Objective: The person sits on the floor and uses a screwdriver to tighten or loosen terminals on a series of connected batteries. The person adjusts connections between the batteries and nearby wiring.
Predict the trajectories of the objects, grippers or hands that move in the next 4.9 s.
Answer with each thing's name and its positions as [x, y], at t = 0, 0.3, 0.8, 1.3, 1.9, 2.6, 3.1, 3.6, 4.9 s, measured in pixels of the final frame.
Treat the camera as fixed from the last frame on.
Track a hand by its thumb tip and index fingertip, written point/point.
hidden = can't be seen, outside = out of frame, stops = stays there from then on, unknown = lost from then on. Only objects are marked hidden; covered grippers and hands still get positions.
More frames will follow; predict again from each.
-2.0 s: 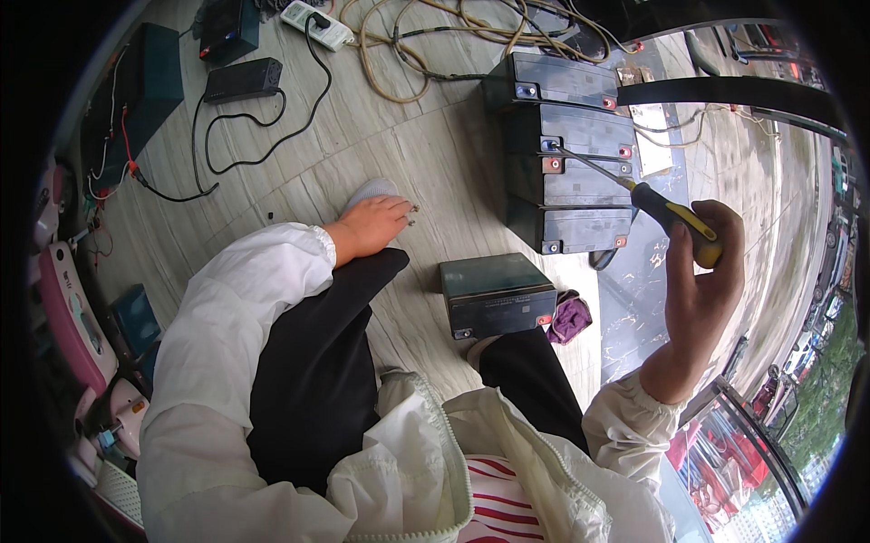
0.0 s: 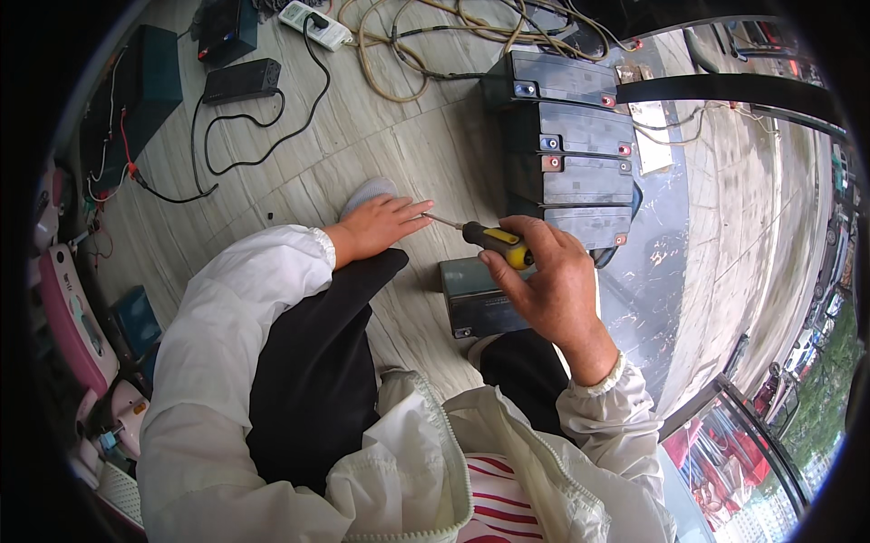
black and yellow screwdriver: [487, 238] [514, 227] [733, 210] [707, 205] [707, 200] stops
right hand: [491, 259]/[512, 229] [525, 236]/[547, 219] [770, 240]/[769, 233] [741, 218]/[743, 220] [742, 206]/[743, 215] [744, 198]/[755, 197] [747, 200]/[752, 197] stops

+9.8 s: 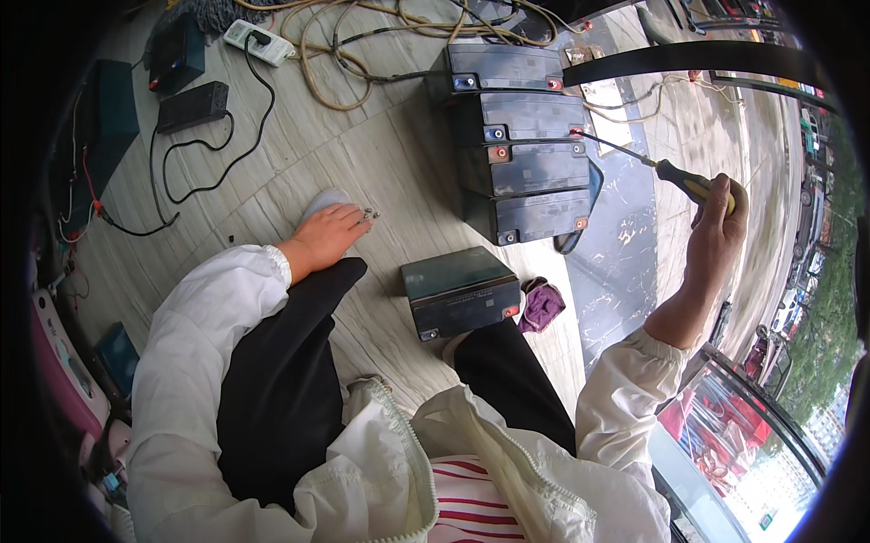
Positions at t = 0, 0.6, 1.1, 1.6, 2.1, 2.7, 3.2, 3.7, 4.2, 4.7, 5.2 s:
right hand: [717, 181]/[715, 179] [722, 181]/[719, 180] [720, 184]/[718, 185] [717, 181]/[717, 181] [713, 182]/[717, 181] [704, 181]/[713, 176] stops

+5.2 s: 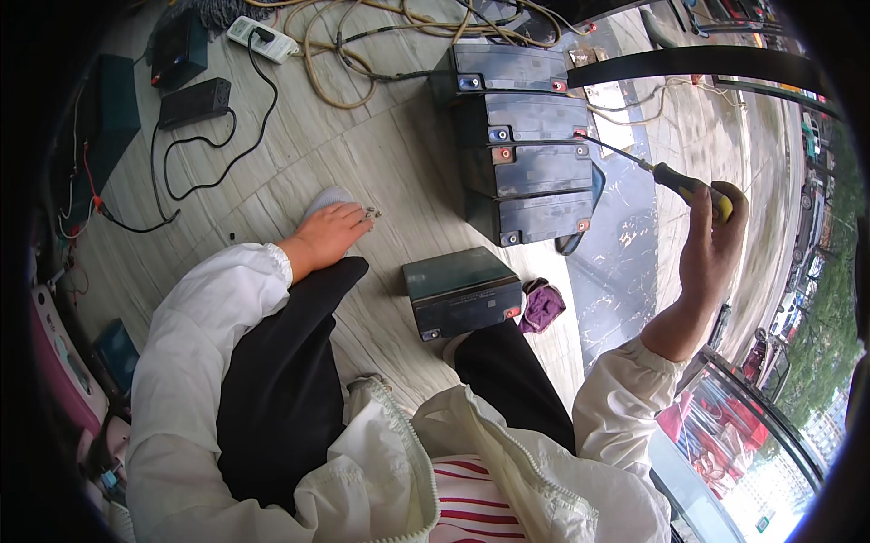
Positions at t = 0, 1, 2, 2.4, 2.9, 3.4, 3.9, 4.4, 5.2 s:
black and yellow screwdriver: [666, 176] [668, 176] [666, 179] [666, 179] [666, 177] [665, 179] [680, 190] [461, 228] [438, 232]
right hand: [702, 188]/[712, 186] [705, 187]/[713, 187] [703, 188]/[708, 190] [703, 188]/[710, 189] [706, 189]/[712, 188] [703, 190]/[707, 192] [724, 208]/[726, 206] [483, 240]/[494, 214] [440, 249]/[461, 220]

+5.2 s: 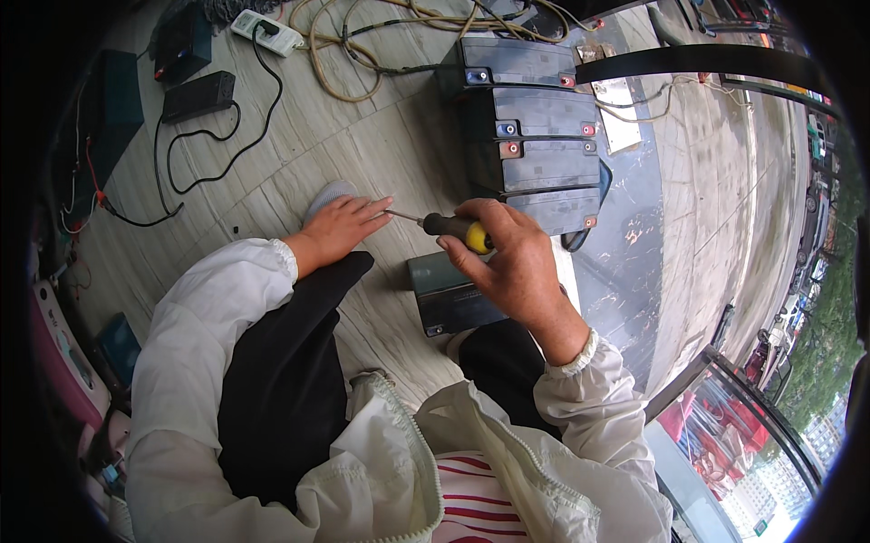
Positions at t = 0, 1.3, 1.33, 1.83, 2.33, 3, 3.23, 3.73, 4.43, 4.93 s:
black and yellow screwdriver: [446, 227] [583, 95] [588, 90] [581, 78] [586, 48] [583, 53] [577, 49] [583, 47] stops
left hand: [360, 233]/[388, 214] [368, 228]/[382, 216] [368, 227]/[382, 216] [369, 230]/[378, 223] [367, 229]/[376, 224] [367, 229]/[376, 226] [369, 230]/[378, 225] [304, 150]/[306, 150] [304, 177]/[322, 141] [327, 156]/[348, 128]
right hand: [448, 244]/[469, 214] [621, 106]/[638, 101] [627, 97]/[643, 95] [621, 81]/[638, 77] [628, 34]/[645, 24] [631, 62]/[636, 30] [624, 52]/[635, 23] [624, 35]/[636, 23] [628, 30]/[643, 41] [626, 27]/[642, 39]

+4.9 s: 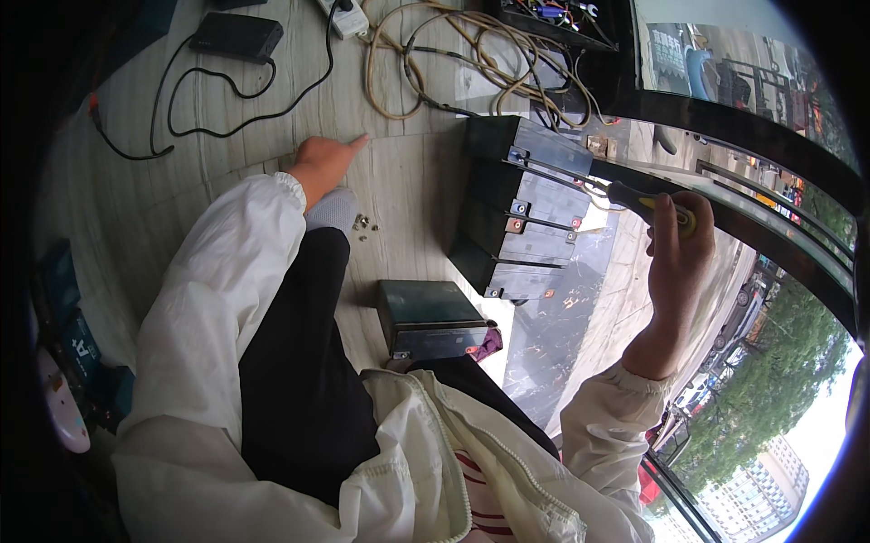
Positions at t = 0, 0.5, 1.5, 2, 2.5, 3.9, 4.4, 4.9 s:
black and yellow screwdriver: [625, 195] [626, 197] [627, 195] [634, 194] [637, 175] [611, 152] [600, 146] [603, 140]
left hand: [336, 154]/[365, 134] [263, 184]/[267, 141] [338, 167]/[323, 172] [464, 105]/[480, 81] [648, 159]/[670, 171] [638, 149]/[651, 119] [637, 140]/[629, 102] [645, 134]/[640, 100]
right hand: [662, 197]/[665, 204] [666, 198]/[667, 202] [666, 204]/[670, 200] [650, 191]/[670, 186] [617, 417]/[632, 383] [478, 403]/[494, 388] [523, 388]/[534, 356] [502, 409]/[519, 373]

